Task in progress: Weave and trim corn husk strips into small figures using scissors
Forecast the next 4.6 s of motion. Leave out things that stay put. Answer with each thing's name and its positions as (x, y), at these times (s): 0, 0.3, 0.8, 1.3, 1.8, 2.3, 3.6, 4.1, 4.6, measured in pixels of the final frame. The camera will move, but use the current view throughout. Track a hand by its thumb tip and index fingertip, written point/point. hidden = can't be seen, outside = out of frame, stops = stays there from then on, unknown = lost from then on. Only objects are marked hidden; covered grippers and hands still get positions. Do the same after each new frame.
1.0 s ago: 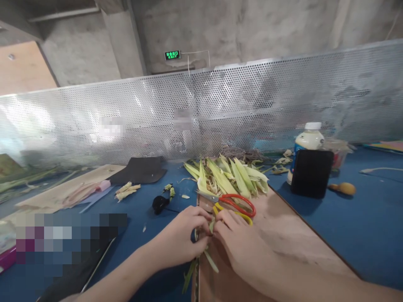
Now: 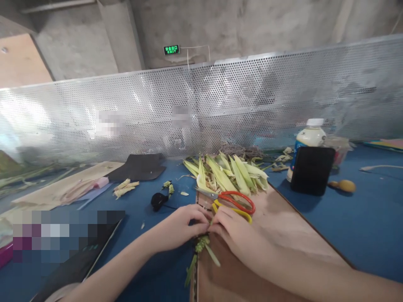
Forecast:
red and yellow handled scissors: (228, 202) (228, 202) (228, 202) (228, 202) (228, 202) (228, 202) (238, 192) (260, 184) (263, 220)
woven corn husk figure with black ties: (201, 244) (199, 250) (199, 250) (200, 255) (221, 251) (225, 254) (223, 250) (218, 245) (217, 244)
left hand: (213, 226)/(212, 235) (218, 237)/(209, 242) (213, 233)/(208, 242) (215, 246)/(210, 247) (219, 261)/(207, 248) (219, 247)/(205, 245) (214, 233)/(212, 245) (211, 226)/(210, 241) (209, 223)/(190, 235)
right hand: (212, 223)/(217, 232) (211, 227)/(218, 238) (212, 236)/(212, 236) (213, 231)/(214, 237) (212, 227)/(217, 237) (209, 231)/(217, 240) (242, 195)/(243, 187) (258, 188)/(259, 190) (266, 225)/(261, 215)

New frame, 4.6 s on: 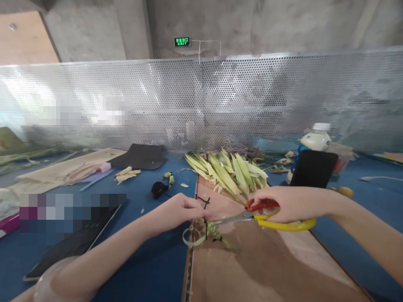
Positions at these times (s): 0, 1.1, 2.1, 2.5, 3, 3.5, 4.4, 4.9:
red and yellow handled scissors: (259, 216) (252, 216) (248, 224) (249, 225) (248, 224) (248, 225) (245, 227) (244, 227)
woven corn husk figure with black ties: (214, 232) (217, 231) (210, 240) stops
left hand: (208, 213)/(188, 222) (210, 212)/(213, 225) (212, 213)/(219, 221) (211, 212)/(219, 217) (212, 213)/(219, 219) (212, 213)/(219, 221) (213, 216)/(209, 236) (213, 216)/(213, 233)
right hand: (263, 220)/(258, 211) (254, 221)/(249, 218) (251, 235)/(249, 231) (250, 232)/(244, 229) (245, 231)/(246, 229) (247, 230)/(248, 230) (247, 239)/(247, 230) (248, 241)/(245, 232)

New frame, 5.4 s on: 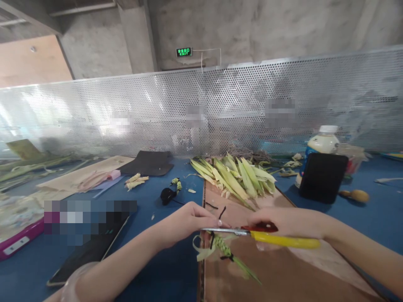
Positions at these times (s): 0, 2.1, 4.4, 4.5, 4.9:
left hand: (223, 223)/(226, 237) (226, 226)/(220, 246) (228, 227)/(222, 245) (228, 227)/(219, 247) (228, 227)/(220, 248)

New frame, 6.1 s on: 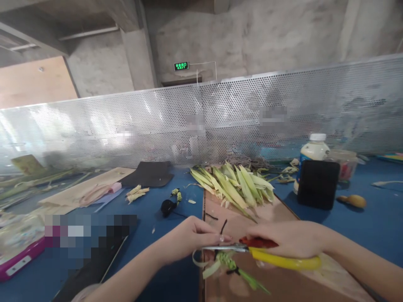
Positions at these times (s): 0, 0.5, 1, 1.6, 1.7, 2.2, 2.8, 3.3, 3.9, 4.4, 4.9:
red and yellow handled scissors: (253, 250) (253, 240) stops
woven corn husk figure with black ties: (227, 261) (229, 246) (229, 246) (229, 250) (229, 251) (228, 250) (228, 251) (228, 249) stops
left hand: (227, 239)/(225, 256) (219, 223)/(221, 239) (218, 225)/(224, 235) (220, 227)/(226, 234) (220, 228)/(226, 233) (221, 228)/(226, 235) (222, 230)/(227, 239) (219, 227)/(224, 235) (216, 225)/(222, 235) stops
right hand: (257, 257)/(253, 251) (257, 246)/(249, 246) (256, 249)/(251, 251) stops

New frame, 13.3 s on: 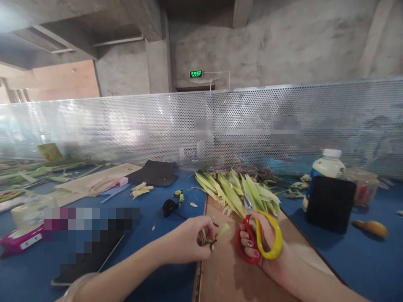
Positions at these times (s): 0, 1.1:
left hand: (205, 253)/(214, 242) (212, 239)/(215, 233)

